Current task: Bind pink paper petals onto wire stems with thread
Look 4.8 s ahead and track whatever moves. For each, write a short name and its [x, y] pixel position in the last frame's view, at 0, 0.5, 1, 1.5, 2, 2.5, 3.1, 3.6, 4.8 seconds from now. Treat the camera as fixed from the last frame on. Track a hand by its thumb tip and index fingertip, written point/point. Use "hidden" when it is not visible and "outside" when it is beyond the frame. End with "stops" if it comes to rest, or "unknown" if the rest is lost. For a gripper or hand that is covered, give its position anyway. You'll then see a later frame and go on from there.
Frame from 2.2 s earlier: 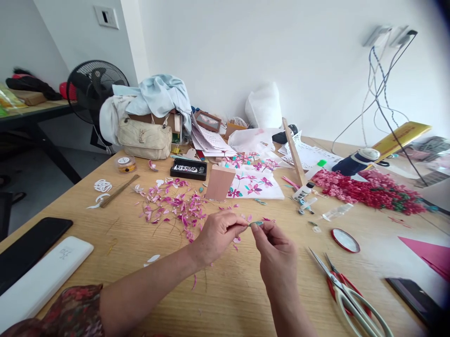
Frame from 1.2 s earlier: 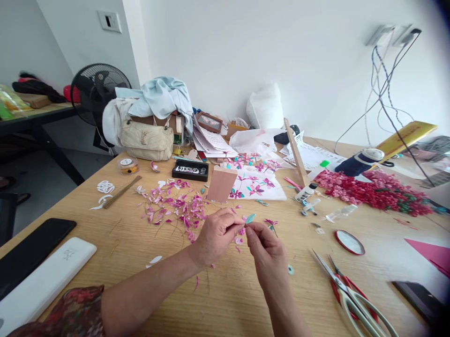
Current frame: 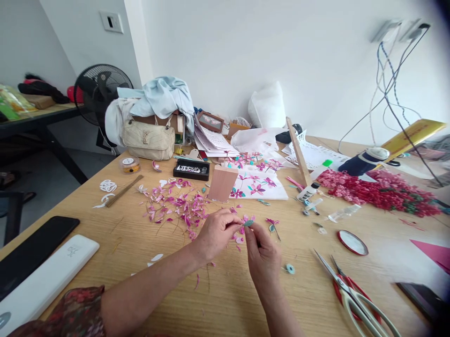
teal leaf on a wire stem: [249, 224] [250, 224] [248, 222] [242, 217] [245, 219] [247, 220] [246, 220] [246, 223] [253, 229]
left hand: [242, 225]/[246, 227] [242, 226]/[247, 229] [243, 225]/[244, 229] [235, 221]/[238, 224] [237, 222]/[239, 225] [239, 223]/[240, 228] [238, 221]/[240, 226] [239, 223]/[240, 230] [243, 229]/[247, 233]
right hand: [245, 229]/[242, 232] [250, 226]/[248, 227] [249, 225]/[246, 226] [237, 232]/[230, 234] [238, 226]/[237, 236] [243, 223]/[242, 233] [239, 236]/[236, 247] [241, 237]/[239, 250] [251, 217]/[252, 229]

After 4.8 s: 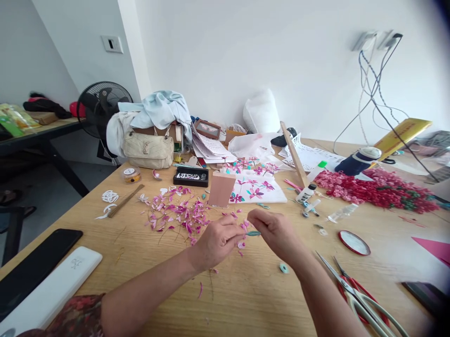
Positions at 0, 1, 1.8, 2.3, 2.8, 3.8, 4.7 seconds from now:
teal leaf on a wire stem: [252, 233] [246, 213] [250, 218] [248, 223] [245, 216] [254, 222] [240, 209]
left hand: [243, 233]/[247, 238] [239, 217]/[242, 221] [241, 221]/[247, 224] [250, 228]/[245, 230] [250, 221]/[240, 225] [255, 228]/[252, 229] [248, 215]/[240, 218]
right hand: [250, 222]/[252, 233] [241, 229]/[241, 240] [246, 218]/[247, 222] [247, 221]/[248, 231] [245, 222]/[248, 230] [253, 220]/[255, 229] [248, 227]/[242, 226]

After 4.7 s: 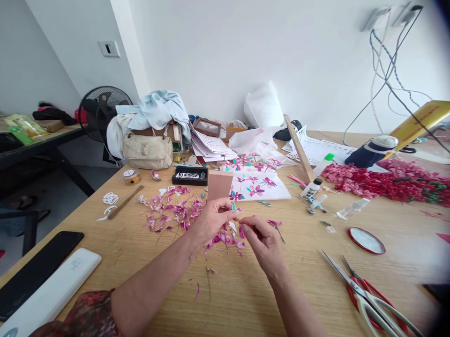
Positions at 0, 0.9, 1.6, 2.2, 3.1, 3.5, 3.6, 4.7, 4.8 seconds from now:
teal leaf on a wire stem: [234, 208] [233, 209] [223, 199] [227, 204] [235, 212] [238, 216] [239, 218] [251, 220] [250, 221]
left hand: [242, 213]/[234, 216] [241, 212]/[233, 216] [232, 202]/[226, 208] [232, 206]/[232, 211] [235, 217]/[231, 223] [238, 220]/[239, 228] [239, 223]/[240, 230] [236, 212]/[242, 212] [247, 218]/[253, 223]
right hand: [244, 226]/[238, 225] [243, 224]/[243, 232] [239, 224]/[241, 232] [239, 228]/[236, 234] [258, 218]/[255, 216] [238, 220]/[238, 222] [240, 221]/[241, 227] [254, 219]/[254, 227] [252, 220]/[253, 228]

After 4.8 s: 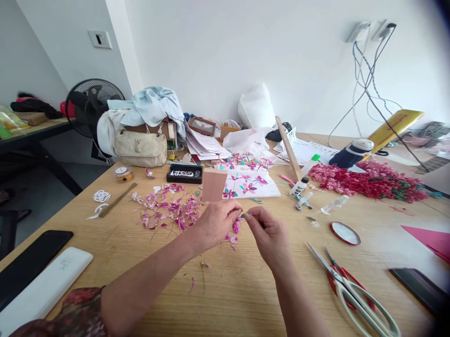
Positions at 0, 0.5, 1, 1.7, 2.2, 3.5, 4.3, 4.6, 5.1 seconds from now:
teal leaf on a wire stem: [243, 215] [241, 215] [239, 211] [237, 207] [242, 214] [239, 210] [233, 206] [230, 215] [237, 215]
left hand: [241, 212]/[246, 217] [237, 218]/[239, 220] [234, 215]/[236, 216] [230, 211]/[232, 213] [234, 216]/[236, 218] [231, 213]/[234, 213] [229, 213]/[229, 217] [228, 215]/[230, 221] [228, 216]/[231, 221]
right hand: [246, 215]/[246, 222] [243, 213]/[245, 221] [238, 216]/[244, 210] [234, 217]/[234, 226] [237, 214]/[237, 223] [237, 211]/[237, 217] [231, 217]/[228, 222] [232, 220]/[229, 230] [232, 228]/[231, 238]

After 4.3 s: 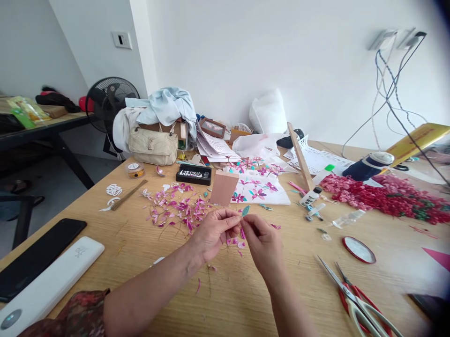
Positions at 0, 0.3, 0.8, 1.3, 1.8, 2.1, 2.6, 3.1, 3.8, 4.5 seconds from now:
teal leaf on a wire stem: [245, 212] [241, 221] [249, 220] [250, 224] [249, 228] [247, 223] [244, 222] [242, 217] [242, 212] [247, 217]
left hand: [243, 218]/[241, 222] [239, 220]/[242, 227] [240, 221]/[242, 226] [241, 224]/[243, 230] [240, 228]/[242, 236] [239, 226]/[239, 231] [235, 224]/[236, 229] [234, 221]/[236, 225] [234, 217]/[239, 218] [241, 222]/[246, 223]
right hand: [243, 222]/[240, 227] [244, 225]/[241, 236] [244, 234]/[242, 244] [246, 239]/[243, 250] [245, 243]/[243, 256] [245, 234]/[242, 244] [242, 233]/[242, 243] [243, 229]/[244, 238] [246, 231]/[245, 238] [246, 219]/[248, 226]

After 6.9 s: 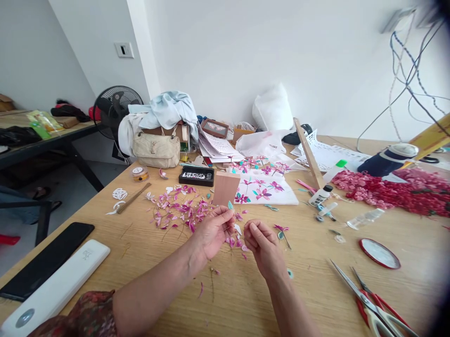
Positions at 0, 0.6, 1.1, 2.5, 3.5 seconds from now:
teal leaf on a wire stem: [230, 206] [232, 208] [236, 215] [253, 226] [250, 231]
left hand: [235, 212]/[230, 217] [235, 214]/[233, 220] [242, 220]/[235, 225] [248, 233]/[248, 235] [246, 242]/[249, 239]
right hand: [251, 224]/[248, 231] [241, 235]/[237, 240] [252, 227]/[249, 231] [250, 227]/[249, 233] [250, 230]/[252, 239]

